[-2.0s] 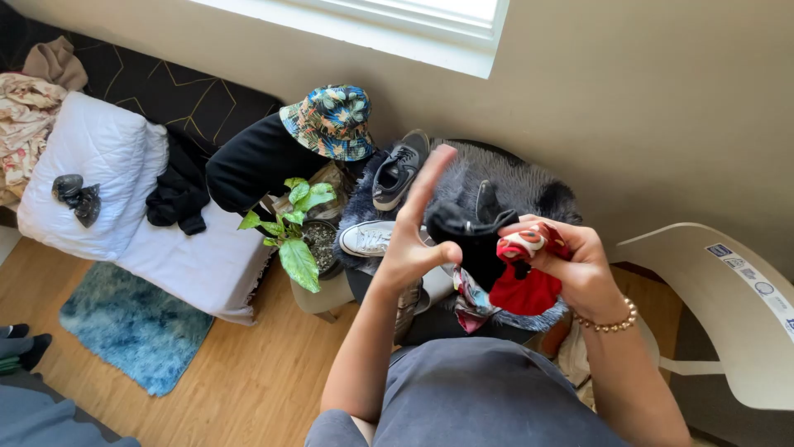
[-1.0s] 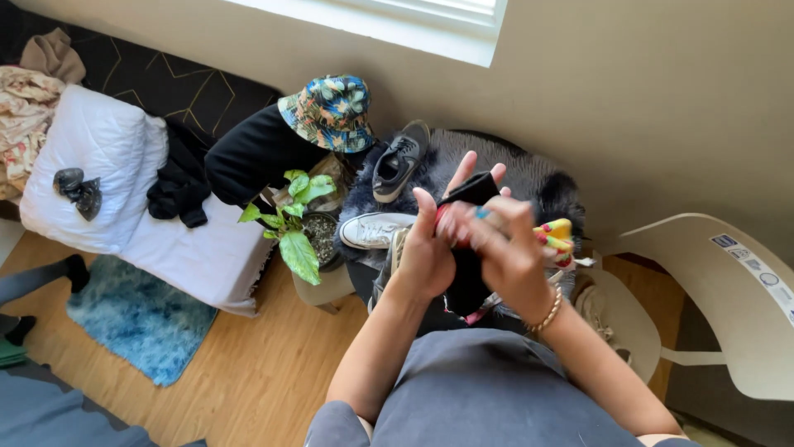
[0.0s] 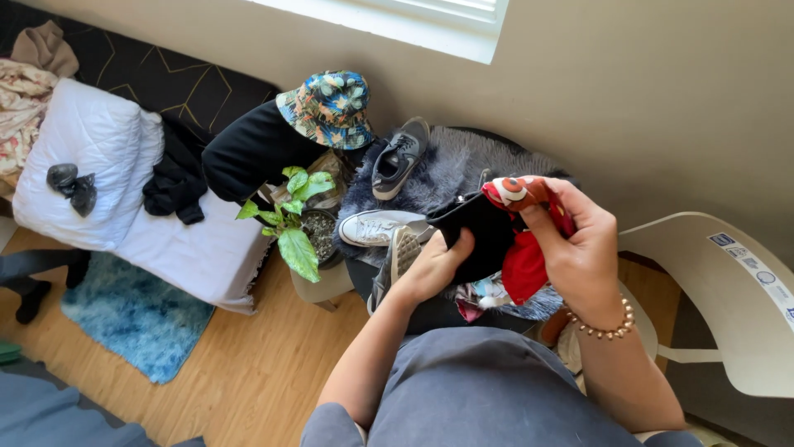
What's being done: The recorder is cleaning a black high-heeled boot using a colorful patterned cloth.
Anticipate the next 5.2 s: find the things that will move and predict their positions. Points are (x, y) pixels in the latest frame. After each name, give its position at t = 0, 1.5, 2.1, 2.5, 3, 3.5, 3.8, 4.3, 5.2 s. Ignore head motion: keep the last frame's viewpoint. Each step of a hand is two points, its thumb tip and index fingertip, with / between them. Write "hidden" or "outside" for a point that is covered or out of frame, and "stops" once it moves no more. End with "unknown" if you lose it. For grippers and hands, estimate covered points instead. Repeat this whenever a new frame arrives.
black high-heeled ankle boot: (478, 238) (436, 203) (449, 211) (443, 215) (444, 216) (460, 198) (464, 182) (447, 170) (445, 169)
red and yellow patterned cloth: (524, 242) (522, 221) (517, 240) (505, 233) (522, 239) (522, 241) (479, 237) (487, 242) (464, 248)
left hand: (478, 251)/(481, 244) (369, 172)/(411, 177) (404, 189)/(433, 193) (405, 192)/(430, 192) (379, 184)/(412, 201) (402, 228)/(422, 170) (442, 200)/(442, 204) (403, 180)/(422, 191) (386, 180)/(424, 188)
right hand: (518, 205)/(514, 189) (503, 225)/(486, 213) (481, 223)/(465, 212) (480, 207)/(465, 197) (523, 201)/(516, 185) (525, 196)/(536, 177) (485, 217)/(478, 202) (461, 246)/(438, 239) (460, 254)/(449, 239)

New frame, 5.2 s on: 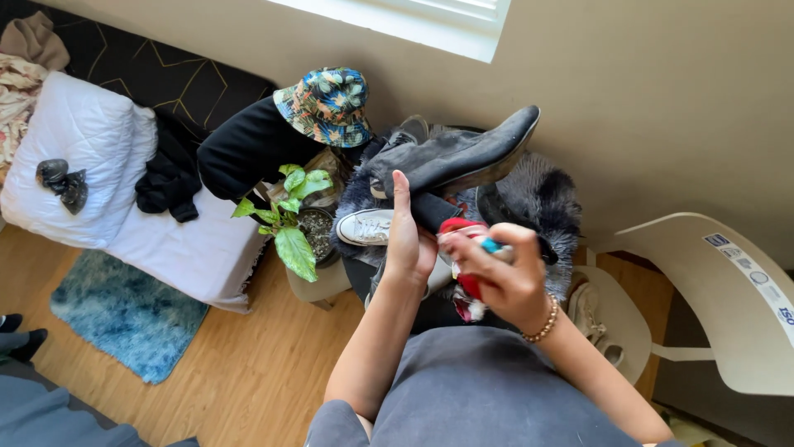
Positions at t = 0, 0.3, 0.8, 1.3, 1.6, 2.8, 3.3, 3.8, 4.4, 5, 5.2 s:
black high-heeled ankle boot: (449, 168) (443, 166) (440, 164) (443, 172) (454, 172) (437, 193) (451, 204) (477, 211) (423, 191) (399, 186) (400, 178)
red and yellow patterned cloth: (469, 248) (479, 271) (490, 272) (463, 247) (491, 229) (535, 211) (551, 235) (527, 229) (520, 235) (505, 252) (487, 239)
left hand: (390, 178)/(428, 186) (390, 178)/(427, 182) (384, 174)/(418, 174) (406, 195)/(408, 178) (424, 197)/(421, 186) (405, 199)/(401, 202) (366, 172)/(389, 174) (424, 223)/(475, 235) (405, 196)/(436, 169) (361, 192)/(382, 168) (369, 193)/(402, 177)
right hand: (465, 254)/(454, 238) (468, 261)/(457, 251) (486, 250)/(475, 243) (475, 236)/(458, 223) (477, 227)/(457, 209) (552, 182)/(540, 168) (525, 237)/(570, 182) (482, 230)/(535, 205) (475, 260)/(527, 215) (507, 226)/(494, 217) (463, 252)/(440, 249)

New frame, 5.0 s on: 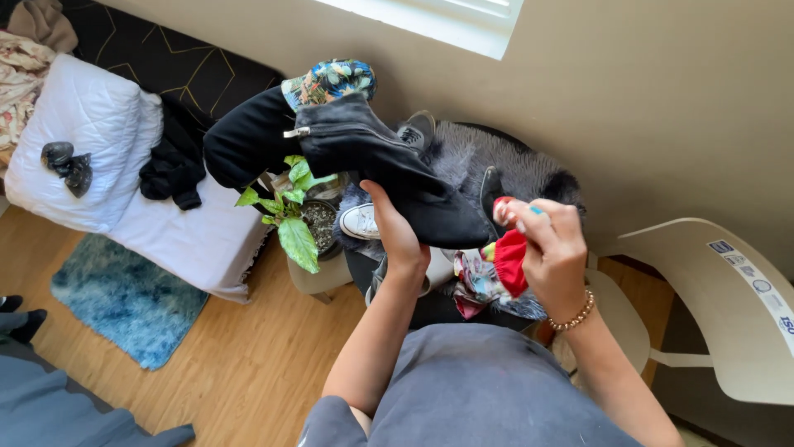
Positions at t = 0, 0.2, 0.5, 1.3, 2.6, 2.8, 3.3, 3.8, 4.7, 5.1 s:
black high-heeled ankle boot: (403, 180) (405, 173) (418, 177) (456, 186) (453, 200) (460, 197) (467, 191) (456, 172) (427, 191) (452, 198)
red and yellow patterned cloth: (509, 248) (492, 235) (485, 251) (500, 266) (481, 258) (479, 262) (475, 239) (489, 275) (501, 240) (461, 290)
left hand: (365, 186)/(387, 162) (373, 187)/(407, 171) (386, 180)/(426, 171) (418, 188)/(486, 195) (429, 188)/(466, 196) (425, 182)/(461, 196) (436, 190)/(468, 214) (422, 178)/(453, 199) (383, 174)/(442, 178) (437, 198)/(455, 183)
right hand: (511, 223)/(499, 213) (466, 247)/(444, 244) (494, 238)/(477, 239) (480, 268)/(473, 273) (494, 260)/(483, 264) (486, 260)/(475, 267) (471, 237)/(464, 226) (467, 237)/(445, 230) (481, 275)/(473, 285) (474, 302)/(470, 301)

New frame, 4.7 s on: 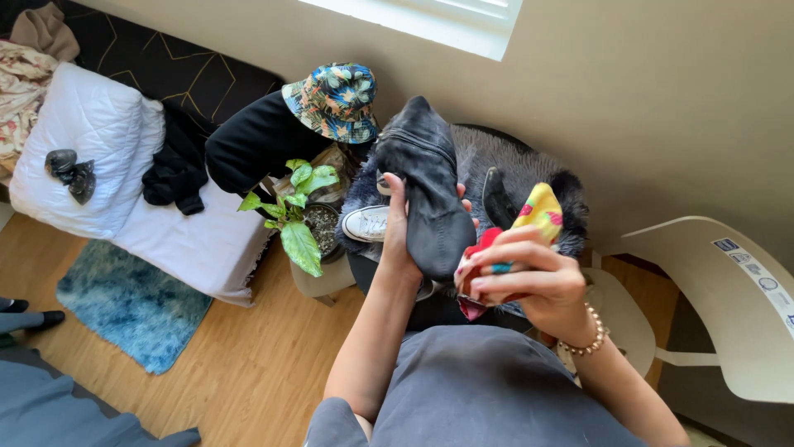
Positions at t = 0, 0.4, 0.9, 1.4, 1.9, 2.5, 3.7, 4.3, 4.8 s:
black high-heeled ankle boot: (428, 192) (453, 200) (461, 205) (462, 216) (465, 208) (463, 204) (486, 227) (485, 242) (468, 251)
red and yellow patterned cloth: (502, 242) (462, 292) (472, 264) (497, 244) (503, 251) (511, 241) (510, 240) (533, 247) (514, 255)
left hand: (385, 176)/(443, 179) (438, 200)/(457, 185) (459, 253)/(458, 230) (456, 215)/(468, 202) (448, 208)/(457, 188) (469, 208)/(442, 183) (494, 240)/(477, 186) (468, 212)/(483, 201) (499, 239)/(498, 220)
right hand: (482, 277)/(475, 286) (475, 304)/(471, 303) (475, 266)/(456, 277) (514, 220)/(495, 214) (512, 222)/(502, 225) (518, 209)/(518, 183) (517, 210)/(534, 181) (542, 211)/(548, 180) (494, 220)/(498, 220)

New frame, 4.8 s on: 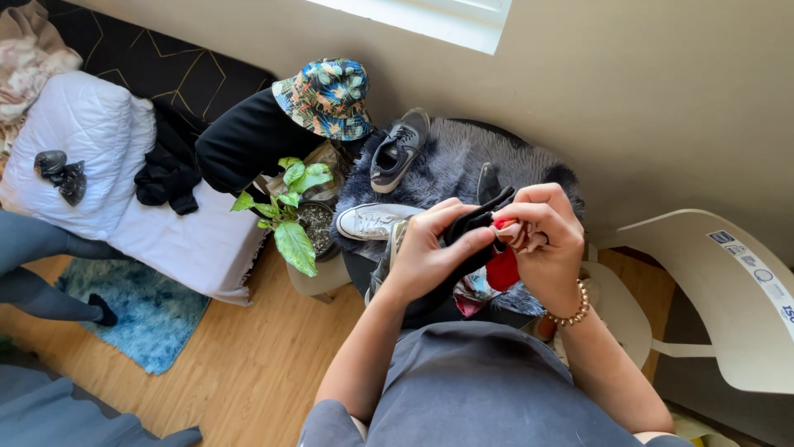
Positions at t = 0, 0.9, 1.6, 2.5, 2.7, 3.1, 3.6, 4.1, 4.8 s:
black high-heeled ankle boot: (462, 248) (441, 230) (489, 230) (475, 225) (474, 227) (459, 210) (457, 241) (460, 217) (454, 201)
red and yellow patterned cloth: (509, 251) (490, 272) (505, 274) (524, 267) (520, 263) (516, 232) (516, 211) (495, 223) (472, 238)
left hand: (492, 236)/(492, 216) (443, 180)/(453, 176) (476, 209)/(428, 178) (417, 184)/(436, 186) (433, 188)/(441, 185) (415, 189)/(441, 159) (439, 195)/(473, 171) (419, 200)/(426, 160) (403, 190)/(410, 149)
right hand: (488, 216)/(492, 216) (475, 263)/(479, 232) (518, 215)/(526, 225) (533, 212)/(544, 217) (522, 220)/(534, 226) (510, 195)/(557, 172) (477, 195)/(462, 190) (500, 185)/(480, 171) (481, 206)/(465, 191)

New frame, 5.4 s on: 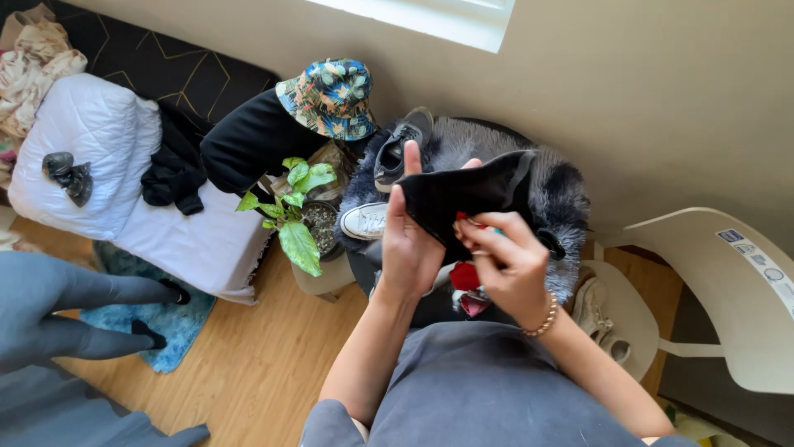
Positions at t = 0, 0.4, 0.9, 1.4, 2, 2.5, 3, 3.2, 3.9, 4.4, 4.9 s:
black high-heeled ankle boot: (465, 201) (452, 192) (452, 202) (460, 218) (458, 229) (456, 242) (467, 255) (465, 250) (461, 262) (457, 259) (458, 244)
red and yellow patterned cloth: (469, 255) (479, 266) (490, 258) (526, 239) (515, 250) (511, 200) (486, 198) (507, 208) (490, 202) (498, 219) (489, 223)
left hand: (395, 188)/(404, 144) (375, 179)/(378, 132) (403, 184)/(408, 137) (436, 192)/(423, 167) (462, 193)/(460, 185) (440, 205)/(454, 201) (468, 210)/(483, 207) (449, 214)/(472, 211) (410, 213)/(448, 169) (394, 207)/(415, 161) (391, 199)/(415, 147)
right hand: (477, 235)/(459, 222) (494, 253)/(472, 249) (496, 254)/(483, 260) (517, 254)/(501, 265) (531, 225)/(505, 220) (505, 209)/(495, 195) (502, 209)/(482, 195) (511, 209)/(496, 192) (502, 203)/(489, 187) (470, 228)/(460, 224) (491, 222)/(478, 213)

